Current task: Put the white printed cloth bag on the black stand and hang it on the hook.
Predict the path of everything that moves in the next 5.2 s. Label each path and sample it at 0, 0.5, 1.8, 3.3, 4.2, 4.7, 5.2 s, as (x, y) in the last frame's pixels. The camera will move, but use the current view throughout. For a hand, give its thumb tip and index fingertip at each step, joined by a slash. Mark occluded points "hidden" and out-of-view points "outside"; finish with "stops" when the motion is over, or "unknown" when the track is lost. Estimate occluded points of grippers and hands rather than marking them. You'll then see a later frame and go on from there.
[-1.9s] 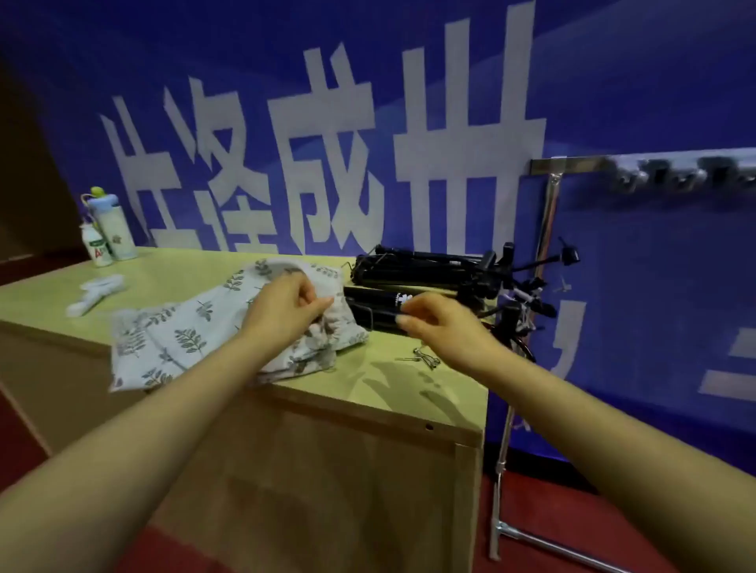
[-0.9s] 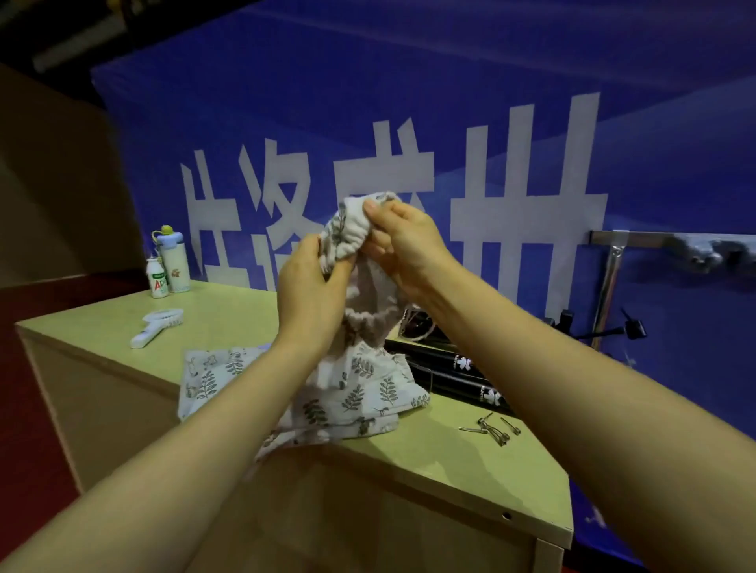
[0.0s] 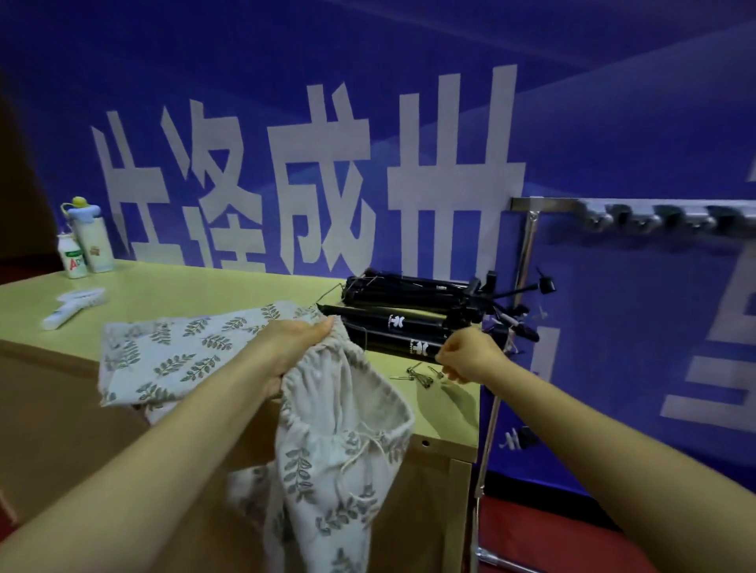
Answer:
white leaf-print drawstring bag: (337, 455) (365, 442) (310, 453) (339, 429) (259, 450) (323, 473) (332, 496)
black hand pump with white logo: (413, 347) (413, 347) (413, 347) (413, 328) (433, 322) (383, 303) (368, 315)
left hand: (338, 318)/(334, 335) (347, 327)/(351, 344) (312, 313)/(317, 339) (320, 317)/(320, 337) (264, 292)/(256, 325) (324, 312)/(335, 328) (364, 318)/(362, 306)
right hand: (437, 355)/(442, 369) (436, 365)/(446, 370) (318, 385)/(324, 391) (401, 338)/(412, 336) (404, 334)/(378, 289) (334, 345)/(320, 338) (356, 361)/(334, 294)

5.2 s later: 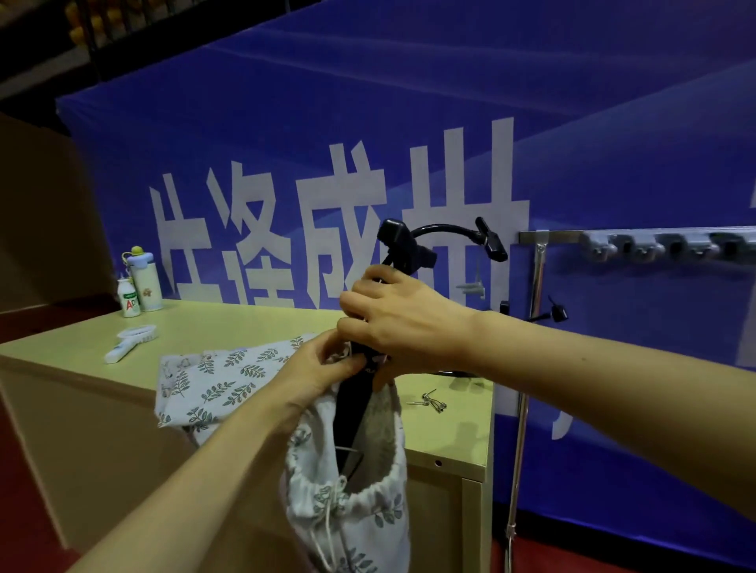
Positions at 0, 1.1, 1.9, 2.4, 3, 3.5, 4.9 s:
white leaf-print drawstring bag: (348, 490) (386, 481) (486, 481) (720, 477) (632, 405) (615, 370) (593, 365)
black hand pump with white logo: (372, 343) (328, 343) (502, 341) (672, 323) (617, 330) (591, 309) (576, 354)
left hand: (375, 347)/(375, 337) (339, 334)/(320, 331) (438, 353)/(458, 345) (582, 331)/(601, 328) (588, 339)/(595, 339) (583, 320)/(579, 323) (387, 317)/(388, 333)
right hand: (370, 383)/(351, 327) (411, 337)/(415, 343) (545, 279)/(544, 290) outside (677, 247)/(658, 245) (596, 240)/(596, 235) (404, 301)/(406, 316)

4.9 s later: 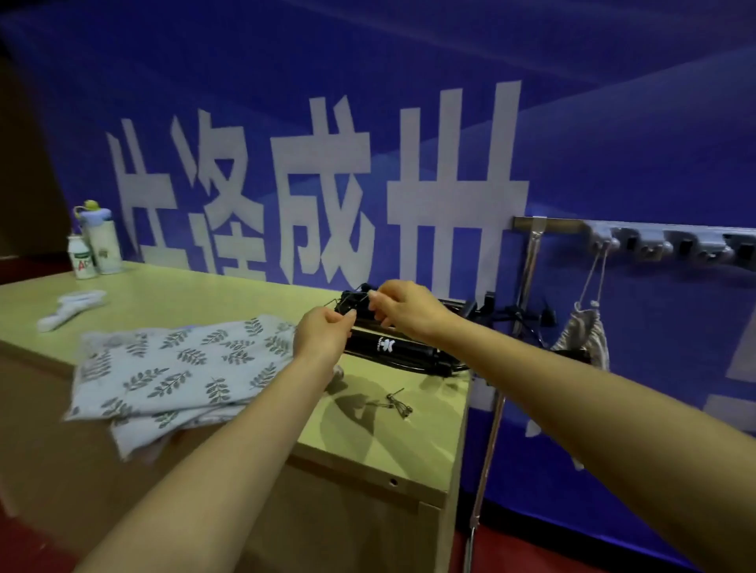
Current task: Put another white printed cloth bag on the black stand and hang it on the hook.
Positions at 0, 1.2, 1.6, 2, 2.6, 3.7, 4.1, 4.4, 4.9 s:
white leaf-print drawstring bag: (189, 372) (207, 350) (219, 395) (195, 535) (331, 524) (330, 509) (295, 506) (248, 518) (309, 473)
left hand: (351, 305)/(350, 325) (255, 272)/(255, 298) (189, 281)/(186, 292) (167, 350)/(162, 388) (300, 358)/(293, 395) (315, 369)/(295, 404) (276, 349)/(266, 389) (284, 339)/(265, 377) (289, 332)/(295, 363)
right hand: (370, 289)/(372, 306) (279, 294)/(271, 299) (226, 266)/(202, 283) (321, 399)/(320, 422) (428, 371)/(424, 378) (369, 388)/(375, 393) (296, 414)/(294, 425) (268, 443)/(270, 450) (377, 338)/(390, 325)

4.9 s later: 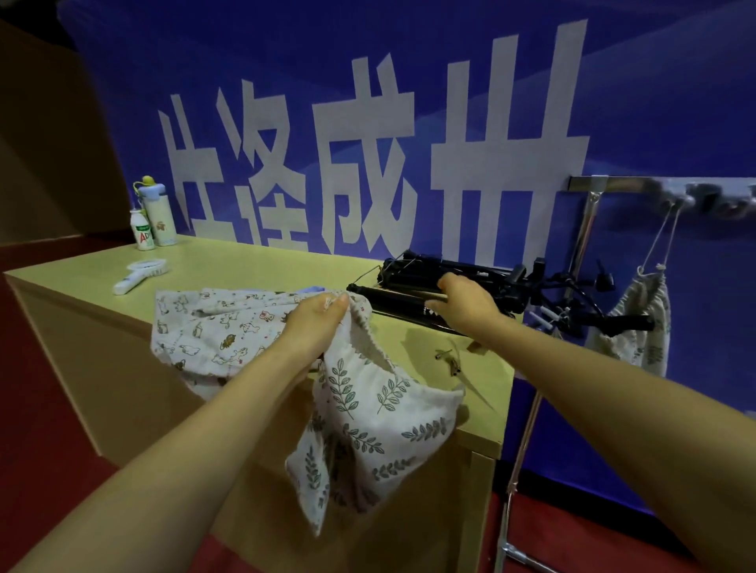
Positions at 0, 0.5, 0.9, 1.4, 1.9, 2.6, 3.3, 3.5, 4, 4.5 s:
white leaf-print drawstring bag: (366, 419) (369, 415) (367, 410) (351, 408) (339, 405) (254, 410) (359, 431) (358, 422) (316, 421) (377, 431)
black hand pump with white logo: (425, 311) (425, 308) (429, 300) (435, 308) (449, 292) (425, 312) (427, 340) (426, 334) (401, 314) (431, 317)
left hand: (345, 289)/(350, 319) (347, 289)/(352, 322) (348, 288)/(337, 314) (318, 285)/(312, 315) (304, 282)/(292, 308) (242, 263)/(243, 301) (433, 348)/(404, 339) (421, 343)/(402, 325) (388, 325)/(367, 300) (421, 336)/(400, 311)
right hand: (426, 299)/(439, 287) (420, 322)/(436, 312) (425, 305)/(438, 295) (427, 319)/(439, 311) (438, 304)/(446, 294) (426, 325)/(417, 287) (427, 352)/(427, 327) (432, 336)/(426, 321) (482, 339)/(479, 352) (560, 271)/(545, 277)

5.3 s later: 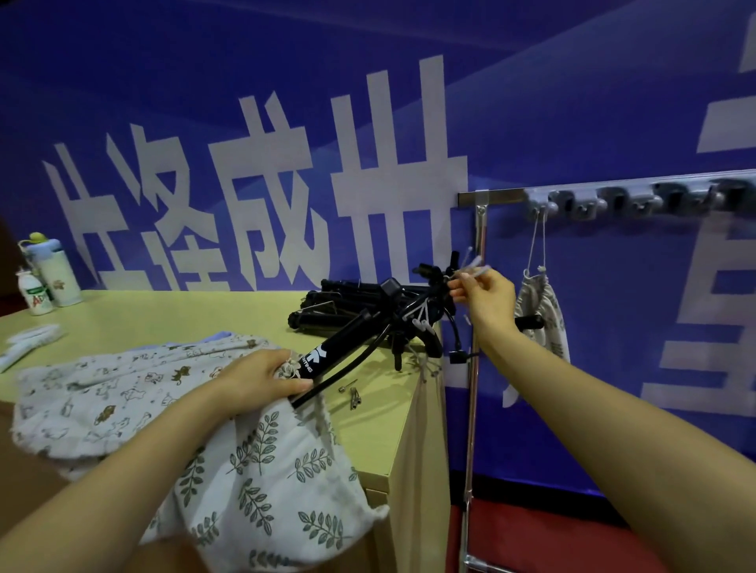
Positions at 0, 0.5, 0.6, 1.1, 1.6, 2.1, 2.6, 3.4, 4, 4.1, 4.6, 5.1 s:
white leaf-print drawstring bag: (272, 484) (264, 488) (266, 481) (292, 474) (288, 456) (260, 450) (303, 451) (262, 482) (438, 494) (539, 501) (709, 446) (625, 355)
black hand pump with white logo: (325, 354) (319, 363) (318, 357) (337, 337) (280, 292) (215, 266) (220, 303) (204, 291) (352, 287) (396, 284) (591, 300) (582, 266)
left hand: (311, 380)/(295, 351) (303, 391)/(289, 362) (302, 387)/(291, 359) (328, 359)/(332, 352) (277, 327)/(281, 320) (219, 308)/(206, 331) (235, 292)/(241, 301) (217, 293)/(187, 310) (387, 295)/(361, 286) (438, 297)/(418, 294) (631, 301)/(608, 313) (598, 278)/(581, 275)
right hand: (464, 276)/(456, 277) (446, 302)/(441, 281) (447, 301)/(439, 291) (484, 264)/(473, 267) (420, 271)/(400, 267) (306, 326)/(306, 337) (273, 297)/(263, 315) (384, 350)/(385, 353) (466, 141)/(457, 121) (509, 142)/(499, 122) (641, 196)/(626, 193) (611, 192)/(596, 192)

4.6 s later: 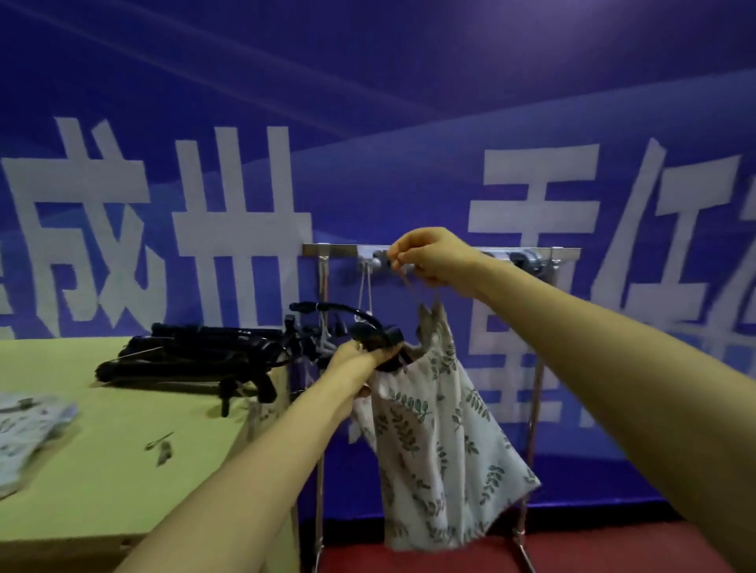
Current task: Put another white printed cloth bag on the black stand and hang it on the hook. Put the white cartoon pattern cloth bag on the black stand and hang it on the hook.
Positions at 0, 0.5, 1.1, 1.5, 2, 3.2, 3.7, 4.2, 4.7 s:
white leaf-print drawstring bag: (439, 443) (416, 391) (413, 373) (403, 376) (395, 369) stops
white cartoon-print cloth bag: (24, 431) (24, 431) (24, 431) (24, 431) (24, 431) (24, 431) outside outside outside
black hand pump with white logo: (376, 339) (389, 313) (381, 312) (380, 332) (379, 362) (362, 368) stops
left hand: (401, 339)/(392, 349) (400, 321)/(391, 319) (391, 319)/(383, 316) (390, 342)/(381, 328) (377, 337)/(379, 342) (66, 430)/(20, 430) outside outside outside
right hand: (403, 263)/(391, 260) (405, 256)/(396, 255) (398, 250)/(393, 249) (409, 271)/(401, 264) (390, 252)/(391, 267) (58, 390)/(59, 428) (58, 392)/(60, 426) outside outside/(21, 464)

